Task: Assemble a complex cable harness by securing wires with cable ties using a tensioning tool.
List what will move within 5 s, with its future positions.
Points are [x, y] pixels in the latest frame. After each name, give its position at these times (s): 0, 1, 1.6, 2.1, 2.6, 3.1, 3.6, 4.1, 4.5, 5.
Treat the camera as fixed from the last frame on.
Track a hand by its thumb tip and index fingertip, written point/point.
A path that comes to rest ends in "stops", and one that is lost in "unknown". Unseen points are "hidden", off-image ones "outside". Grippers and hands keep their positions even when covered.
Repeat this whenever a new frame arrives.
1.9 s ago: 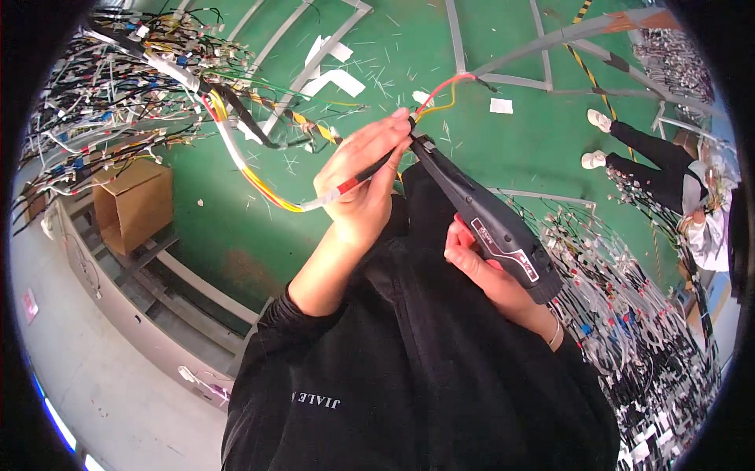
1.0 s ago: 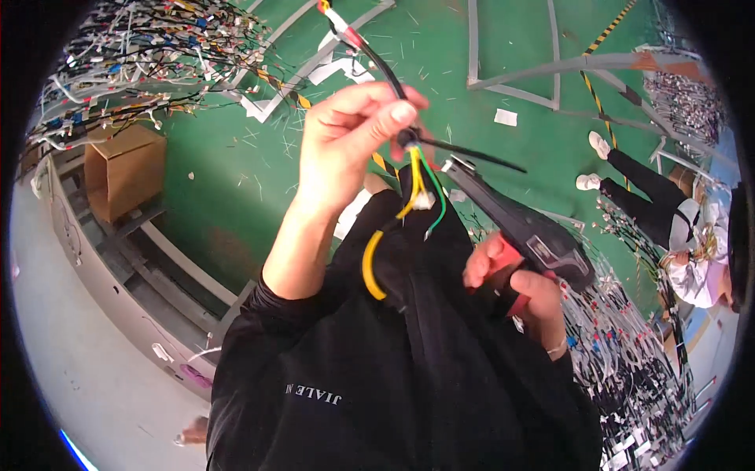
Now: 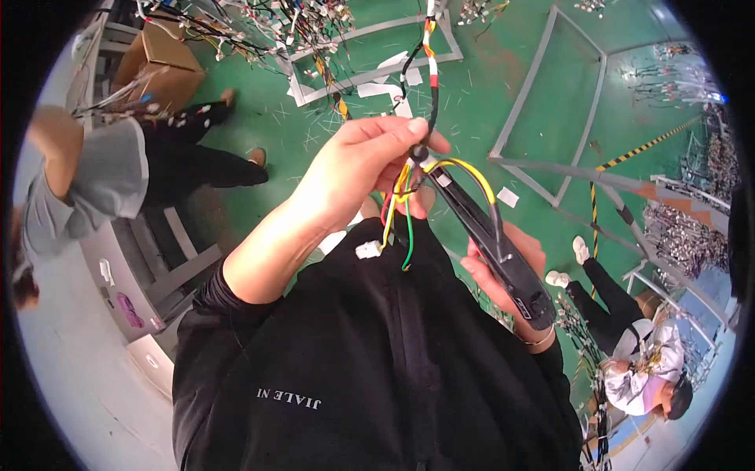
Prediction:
black and red cable tie gun: [495, 250] [494, 220] [508, 204] [511, 119] [453, 73] [442, 79] [464, 144] [490, 130] [454, 197] [504, 224]
black cable harness with colored wires: [433, 71] [446, 45] [431, 39] outside outside outside outside outside outside [469, 66]
left hand: [418, 125]/[439, 149] [411, 144]/[425, 115] [416, 149]/[419, 115] [439, 140]/[429, 124] [417, 94]/[410, 92] [379, 109]/[371, 110] [373, 118]/[366, 98] [381, 126]/[381, 97] [360, 109]/[379, 123] [435, 123]/[438, 143]
right hand: [462, 261]/[476, 238] [464, 230]/[478, 208] [474, 224]/[489, 187] [490, 134]/[491, 129] [443, 127]/[453, 133] [419, 129]/[429, 131] [449, 176]/[446, 158] [480, 159]/[482, 161] [441, 218]/[445, 189] [488, 239]/[493, 212]

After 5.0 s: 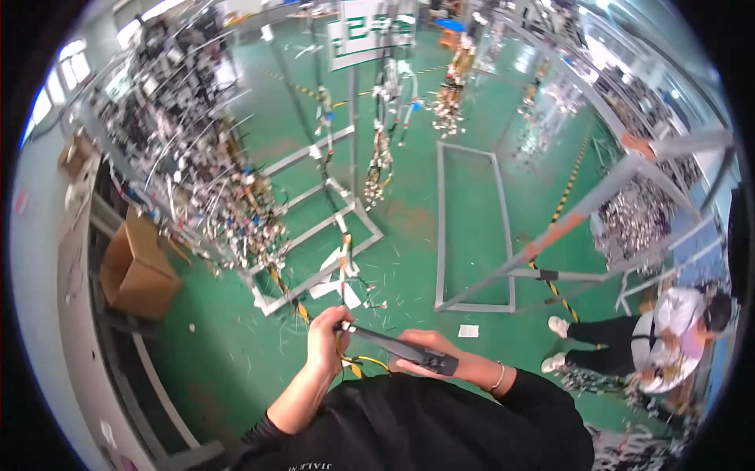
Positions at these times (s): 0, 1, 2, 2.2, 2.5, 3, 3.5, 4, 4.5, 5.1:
black and red cable tie gun: [407, 351] [417, 350] [397, 355] [388, 363] [386, 362] [407, 344] [406, 233] [392, 140] [374, 85] [369, 58]
black cable harness with colored wires: [344, 265] [312, 228] [276, 182] [302, 226] [290, 250] [295, 237] [258, 140] [297, 27] [298, 47] [302, 45]
left hand: [338, 309]/[344, 320] [342, 269]/[353, 294] [332, 278]/[341, 300] [338, 282]/[344, 306] [324, 278]/[325, 303] [297, 300]/[299, 314] [249, 289]/[242, 282] [316, 59]/[299, 57] [303, 71]/[308, 68] [311, 71]/[316, 71]
right hand: [400, 365]/[396, 347] [401, 369]/[411, 359] [390, 377]/[393, 369] [375, 383]/[376, 359] [368, 376]/[378, 362] [415, 342]/[410, 327] [388, 243]/[391, 237] [378, 149]/[379, 138] [367, 100]/[362, 88] [364, 68]/[354, 57]

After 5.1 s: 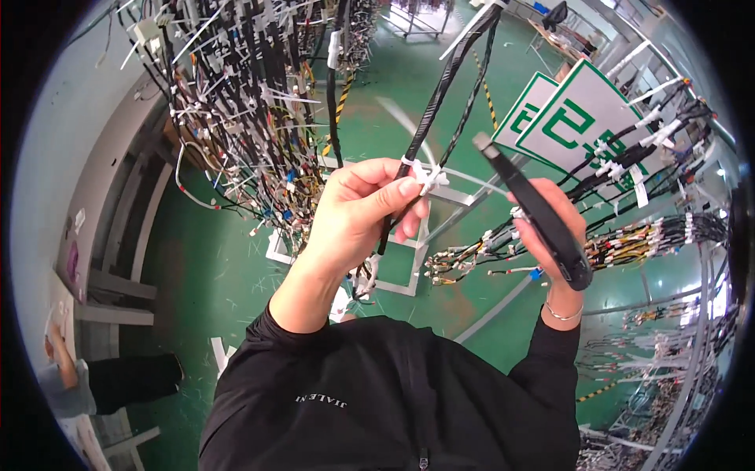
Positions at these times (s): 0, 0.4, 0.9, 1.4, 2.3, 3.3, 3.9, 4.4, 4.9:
black and red cable tie gun: [540, 214] [501, 202] [486, 195] [479, 223] [541, 226] [637, 165] [654, 135] [690, 103] [678, 80]
black cable harness with colored wires: [432, 112] [393, 71] [401, 76] [414, 80] [467, 79] [525, 38] [524, 32] [553, 52] [555, 37]
left hand: [409, 181]/[423, 183] [339, 148]/[335, 127] [355, 145]/[352, 133] [363, 151]/[363, 135] [374, 111]/[427, 128] [492, 26]/outside [508, 45]/[501, 4] [522, 76]/[515, 66] [527, 76]/[526, 71]
right hand: [520, 220]/[523, 191] [482, 207]/[486, 180] [471, 207]/[471, 177] [452, 245]/[457, 208] [516, 227]/[539, 201] [580, 192]/[596, 138] [596, 176]/[606, 119] [626, 152]/[628, 95] [628, 163]/[629, 96]

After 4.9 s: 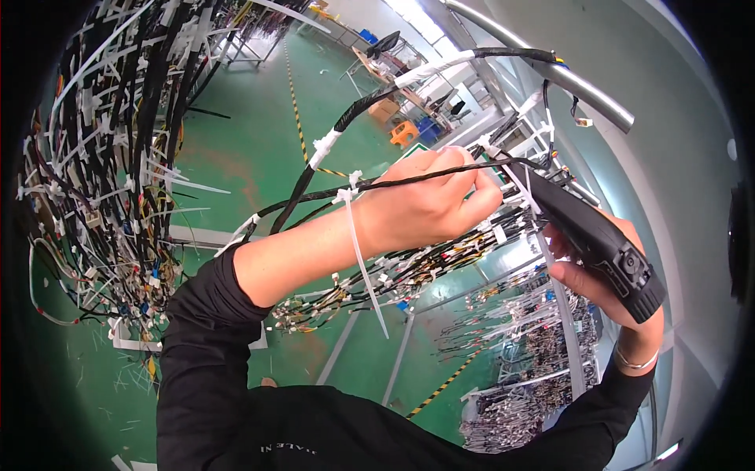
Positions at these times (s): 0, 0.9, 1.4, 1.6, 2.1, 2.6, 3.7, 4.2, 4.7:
black and red cable tie gun: [590, 235] [538, 253] [539, 254] [522, 250] [484, 236] [447, 192] [466, 188] [432, 228] [408, 331]
black cable harness with colored wires: [486, 153] [478, 151] [478, 151] [485, 151] [528, 156] [514, 131] [459, 157] [439, 192] [342, 251]
left hand: [460, 186]/[466, 188] [477, 175]/[486, 169] [464, 173]/[464, 163] [486, 177]/[487, 156] [533, 78]/[589, 83] [512, 67]/[504, 57] [495, 100]/[494, 73] [450, 138]/[441, 152] [309, 293]/[332, 277]
right hand: [550, 272]/[556, 236] [522, 262]/[533, 233] [526, 257]/[541, 246] [533, 260]/[546, 232] [460, 247]/[487, 218] [405, 205]/[424, 170] [430, 194]/[436, 188] [413, 236]/[434, 222] [387, 343]/[395, 322]

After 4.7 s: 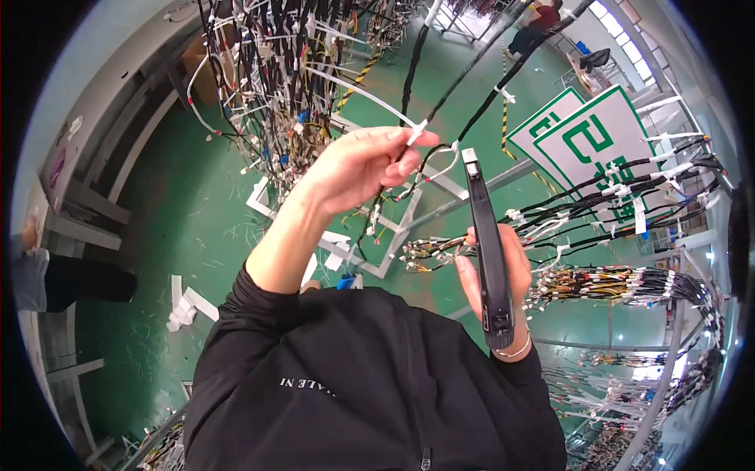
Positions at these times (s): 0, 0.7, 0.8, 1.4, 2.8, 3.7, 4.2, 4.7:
black and red cable tie gun: [490, 253] [477, 249] [478, 247] [473, 241] [210, 74] outside hidden hidden
black cable harness with colored wires: [442, 104] [460, 102] [459, 101] [508, 84] outside hidden hidden hidden
left hand: [395, 121]/[432, 136] [398, 152]/[408, 130] [397, 151]/[408, 130] [413, 158]/[416, 137] unknown
right hand: [461, 254]/[479, 229] [434, 267]/[448, 233] [435, 268]/[449, 233] [441, 253]/[460, 234] [193, 90]/[194, 63] outside unknown

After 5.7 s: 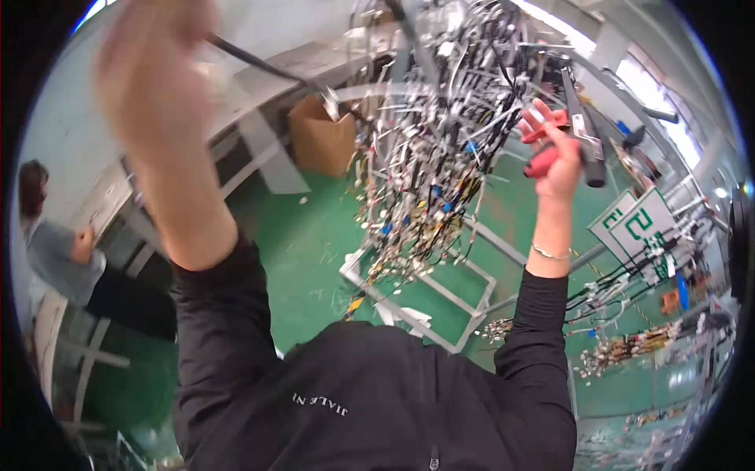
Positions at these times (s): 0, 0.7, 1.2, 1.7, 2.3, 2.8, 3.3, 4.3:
black and red cable tie gun: [580, 132] [469, 165] [482, 250] [667, 305] [709, 243] [698, 237] [713, 240] [696, 157]
black cable harness with long white ties: [324, 92] [144, 352] [507, 132] [657, 170] [694, 120] [660, 227] [673, 235] [644, 141]
right hand: [554, 128]/[555, 113] [456, 174]/[461, 159] [458, 281]/[449, 250] [653, 318]/[660, 295] [699, 239]/[704, 227] [692, 214]/[691, 207] [702, 215]/[697, 204] [679, 151]/[677, 131]

